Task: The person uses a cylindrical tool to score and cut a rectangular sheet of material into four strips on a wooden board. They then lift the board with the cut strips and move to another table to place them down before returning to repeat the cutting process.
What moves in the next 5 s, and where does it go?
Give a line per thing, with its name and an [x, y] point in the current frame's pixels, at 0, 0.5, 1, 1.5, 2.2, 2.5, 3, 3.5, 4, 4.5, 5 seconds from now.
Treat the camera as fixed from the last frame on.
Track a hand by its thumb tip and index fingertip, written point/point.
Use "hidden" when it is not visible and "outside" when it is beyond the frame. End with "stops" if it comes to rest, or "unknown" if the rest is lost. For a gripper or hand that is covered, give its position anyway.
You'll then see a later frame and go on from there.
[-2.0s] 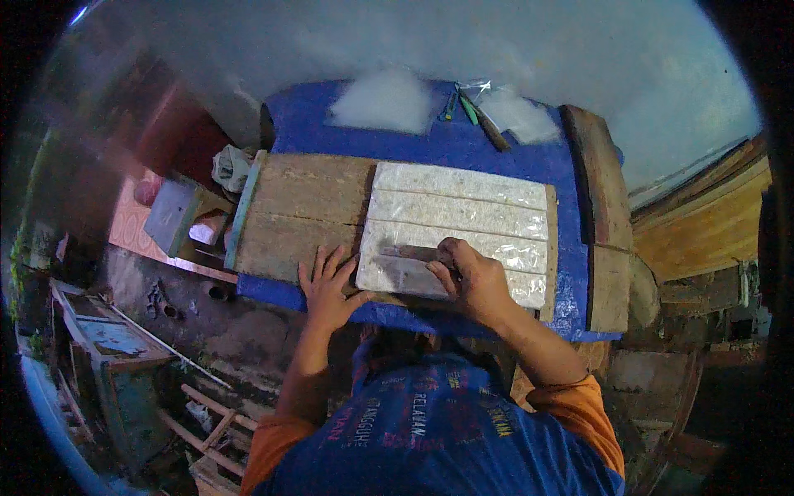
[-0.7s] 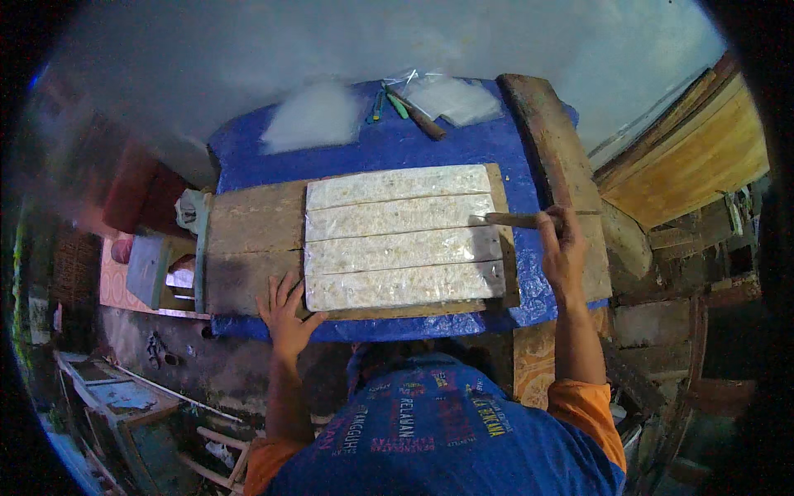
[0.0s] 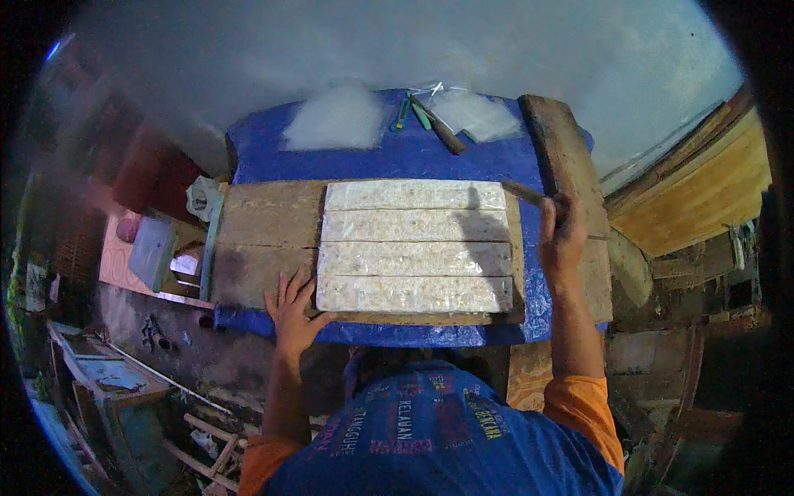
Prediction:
wooden-handled awl: [531, 196] [444, 194] [382, 188] [460, 179] [536, 202] [510, 181] [549, 232] [553, 242] stops
plastic-wrapped tempeh strip: [414, 294] [414, 294] [414, 294] [414, 294] [414, 294] [414, 294] [414, 294] [413, 292] [410, 311] [414, 298] [408, 295]
left hand: [332, 317]/[313, 282] [339, 316]/[318, 283] [342, 316]/[322, 282] [341, 317]/[320, 283] [333, 318]/[314, 282] [332, 316]/[313, 281] [333, 319]/[310, 277] [360, 326]/[347, 274] [341, 328]/[346, 286] [391, 328]/[403, 291] [335, 307]/[325, 280]
right hand: [545, 201]/[556, 197] [456, 200]/[468, 189] [385, 194]/[395, 180] [477, 178]/[488, 174] [554, 199]/[559, 198] [515, 188]/[526, 185] [561, 248]/[567, 240] [477, 311]/[493, 274] [484, 321]/[487, 292] [437, 331]/[441, 286] [489, 307]/[497, 281]

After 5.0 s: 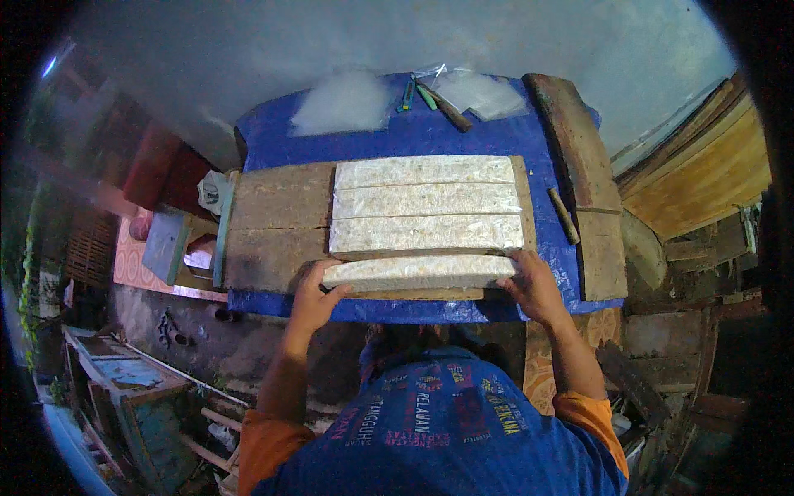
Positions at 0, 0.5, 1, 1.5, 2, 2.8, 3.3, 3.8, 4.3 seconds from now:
left hand: [347, 286]/[336, 260] [363, 297]/[348, 251] [358, 303]/[346, 258] [336, 246]/[317, 218] [339, 248]/[311, 210] [343, 259]/[334, 231] [357, 210]/[348, 183] [373, 187]/[365, 154] [377, 194]/[373, 157]
right hand: [502, 282]/[509, 255] [482, 295]/[494, 249] [490, 298]/[500, 255] [486, 246]/[513, 225] [486, 250]/[501, 218] [503, 256]/[506, 234] [487, 199]/[491, 170] [463, 179]/[468, 146] [472, 181]/[475, 151]

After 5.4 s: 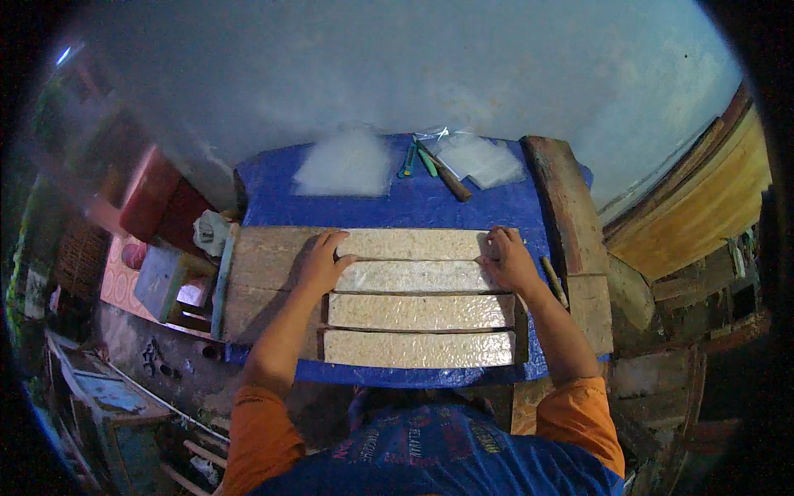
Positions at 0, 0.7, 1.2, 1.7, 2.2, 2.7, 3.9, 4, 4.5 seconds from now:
left hand: [353, 258]/[346, 232] [354, 256]/[339, 217] [339, 281]/[326, 258] [336, 280]/[321, 249] [341, 283]/[338, 253] [345, 285]/[338, 265] [349, 325]/[338, 294] [341, 332]/[328, 303] [347, 361]/[326, 330]
right hand: [484, 260]/[488, 235] [482, 252]/[501, 220] [484, 280]/[506, 272] [482, 283]/[493, 264] [496, 277]/[503, 253] [497, 289]/[494, 276] [522, 301]/[527, 283] [550, 298]/[559, 281] [560, 307]/[568, 296]

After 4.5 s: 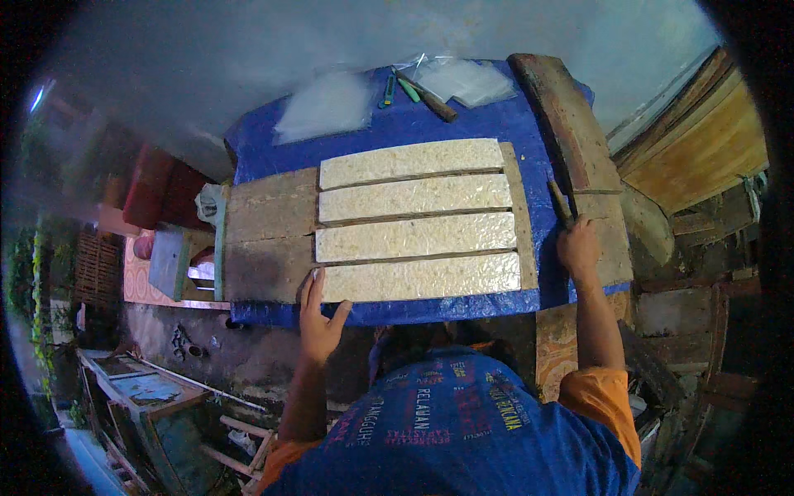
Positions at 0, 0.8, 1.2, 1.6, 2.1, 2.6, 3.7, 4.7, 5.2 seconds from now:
wooden-handled awl: [561, 205] [521, 283] [462, 283] [409, 281] [353, 287] [471, 271] [554, 245] [384, 225] [401, 226]
left hand: [346, 302]/[320, 271] [340, 304]/[309, 280] [342, 307]/[317, 285] [343, 307]/[322, 287] [345, 307]/[320, 283] [349, 308]/[312, 285] [402, 317]/[385, 280] [330, 340]/[293, 327] [346, 363]/[318, 355]
right hand: [571, 230]/[579, 219] [550, 292]/[562, 274] [480, 292]/[496, 268] [426, 292]/[430, 265] [380, 291]/[380, 270] [491, 274]/[501, 263] [574, 254]/[580, 245] [403, 239]/[411, 216] [433, 219]/[439, 209]

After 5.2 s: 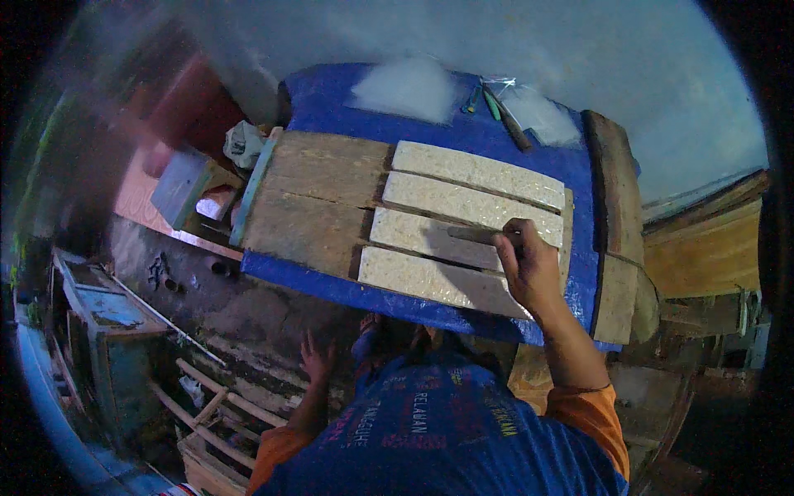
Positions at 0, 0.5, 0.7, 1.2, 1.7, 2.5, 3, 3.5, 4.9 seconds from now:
wooden-handled awl: [478, 234] [561, 265] [575, 279] [584, 277] [572, 227] [474, 197] [463, 175] [539, 228] [539, 189]
left hand: [336, 346]/[309, 331] [338, 342]/[314, 324] [341, 332]/[316, 313] [342, 341]/[316, 324] [339, 345]/[312, 330] [334, 355]/[307, 342] [333, 358]/[305, 346] [334, 346]/[307, 329] unknown
right hand: [505, 238]/[513, 230] [586, 273]/[591, 271] [599, 283]/[601, 280] [620, 282]/[620, 279] [586, 234]/[597, 229] [491, 199]/[501, 188] [482, 180]/[493, 174] [565, 230]/[571, 228] [564, 191]/[571, 186]

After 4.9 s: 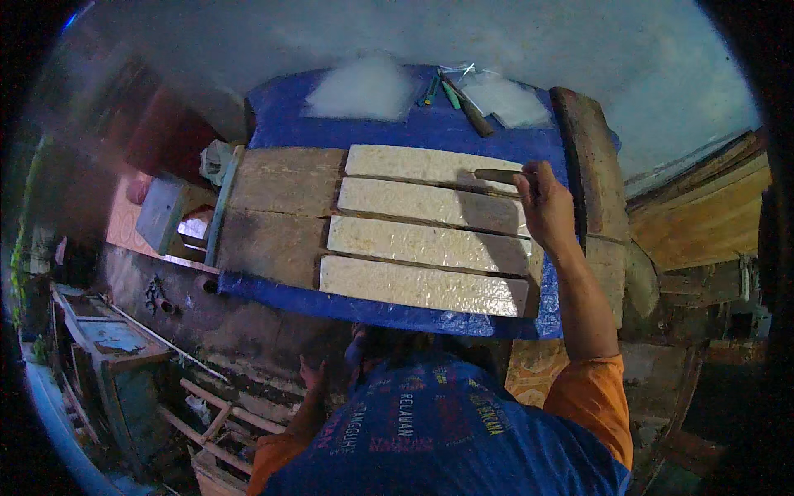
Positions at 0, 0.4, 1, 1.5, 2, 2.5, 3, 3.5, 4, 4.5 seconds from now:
wooden-handled awl: [500, 176] [445, 169] [396, 148] [499, 172] [560, 188] [537, 195] [529, 235] [488, 248] [469, 250] [468, 247]
right hand: [527, 175]/[535, 168] [465, 165]/[478, 154] [408, 149]/[422, 138] [524, 168]/[535, 168] [588, 193]/[589, 192] [571, 217]/[567, 215] [538, 259]/[527, 245] [503, 266]/[491, 231] [487, 275]/[470, 237] [489, 272]/[472, 237]

